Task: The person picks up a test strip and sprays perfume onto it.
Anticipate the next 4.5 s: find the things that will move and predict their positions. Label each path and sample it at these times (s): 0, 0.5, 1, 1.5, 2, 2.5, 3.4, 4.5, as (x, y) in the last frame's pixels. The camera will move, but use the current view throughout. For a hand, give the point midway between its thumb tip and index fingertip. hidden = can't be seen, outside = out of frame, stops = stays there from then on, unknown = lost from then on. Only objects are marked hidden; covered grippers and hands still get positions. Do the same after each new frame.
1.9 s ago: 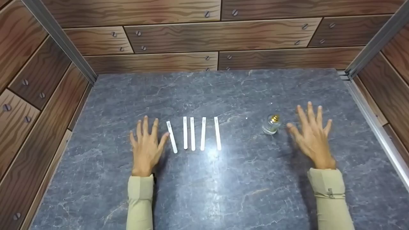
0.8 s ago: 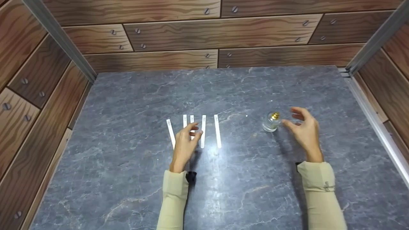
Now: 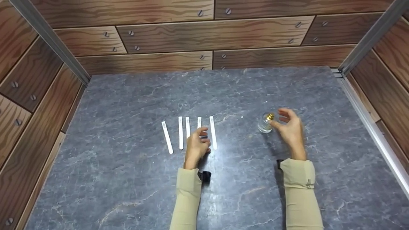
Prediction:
white paper test strip: (213, 132) (213, 132) (213, 132) (214, 130) (221, 131) (226, 132) (228, 130) (222, 133)
left hand: (215, 138) (217, 139) (220, 138) (217, 139) (219, 138) (222, 143) (227, 144) (229, 146)

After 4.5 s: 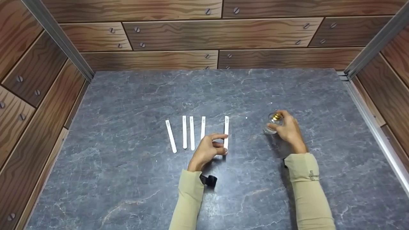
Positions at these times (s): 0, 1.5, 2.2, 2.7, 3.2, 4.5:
glass perfume bottle with gold sprayer: (273, 123) (280, 119) (279, 120) (270, 123) (266, 123) (267, 124)
right hand: (276, 122) (289, 110) (279, 115) (273, 115) (263, 119) (265, 119)

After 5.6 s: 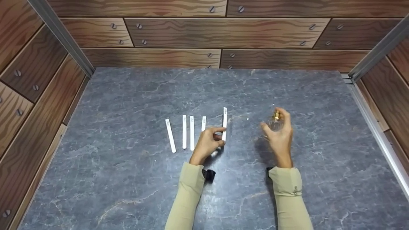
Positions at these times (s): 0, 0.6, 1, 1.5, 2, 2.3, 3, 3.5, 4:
white paper test strip: (224, 124) (229, 120) (234, 119) stops
left hand: (230, 139) (236, 134) (240, 132) (242, 129) (242, 129) (239, 130) (228, 130) (220, 131) (213, 132)

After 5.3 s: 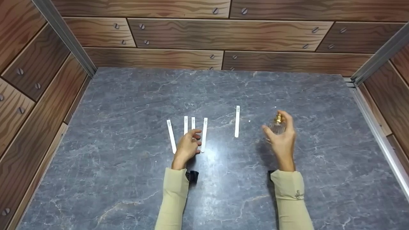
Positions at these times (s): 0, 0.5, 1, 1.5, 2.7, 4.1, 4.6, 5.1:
white paper test strip: (204, 135) (204, 135) (205, 132) (207, 130) (220, 126) (232, 129) (231, 129) (226, 129)
left hand: (205, 139) (208, 140) (209, 142) (209, 144) (226, 142) (236, 144) (235, 144) (233, 142)

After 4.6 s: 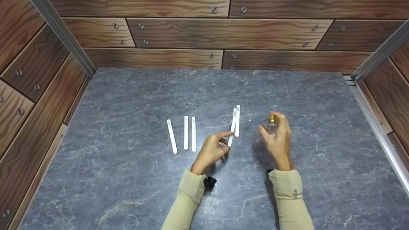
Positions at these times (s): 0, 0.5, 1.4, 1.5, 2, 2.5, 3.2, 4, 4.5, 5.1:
white paper test strip: (233, 127) (229, 126) (230, 122) stops
left hand: (236, 143) (234, 141) (237, 137) (237, 136) (237, 134) (236, 133) (238, 131) (234, 132) (228, 131) (218, 131)

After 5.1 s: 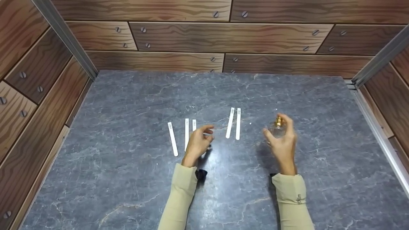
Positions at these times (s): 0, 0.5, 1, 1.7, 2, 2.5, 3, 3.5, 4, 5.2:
white paper test strip: (194, 126) (194, 126) (194, 126) (194, 126) (194, 126) (194, 126) (193, 129) (194, 130) (197, 128) (208, 119)
left hand: (219, 134) (210, 136) (203, 139) (198, 141) (197, 141) (199, 143) (200, 144) (200, 144) (201, 144) (210, 140)

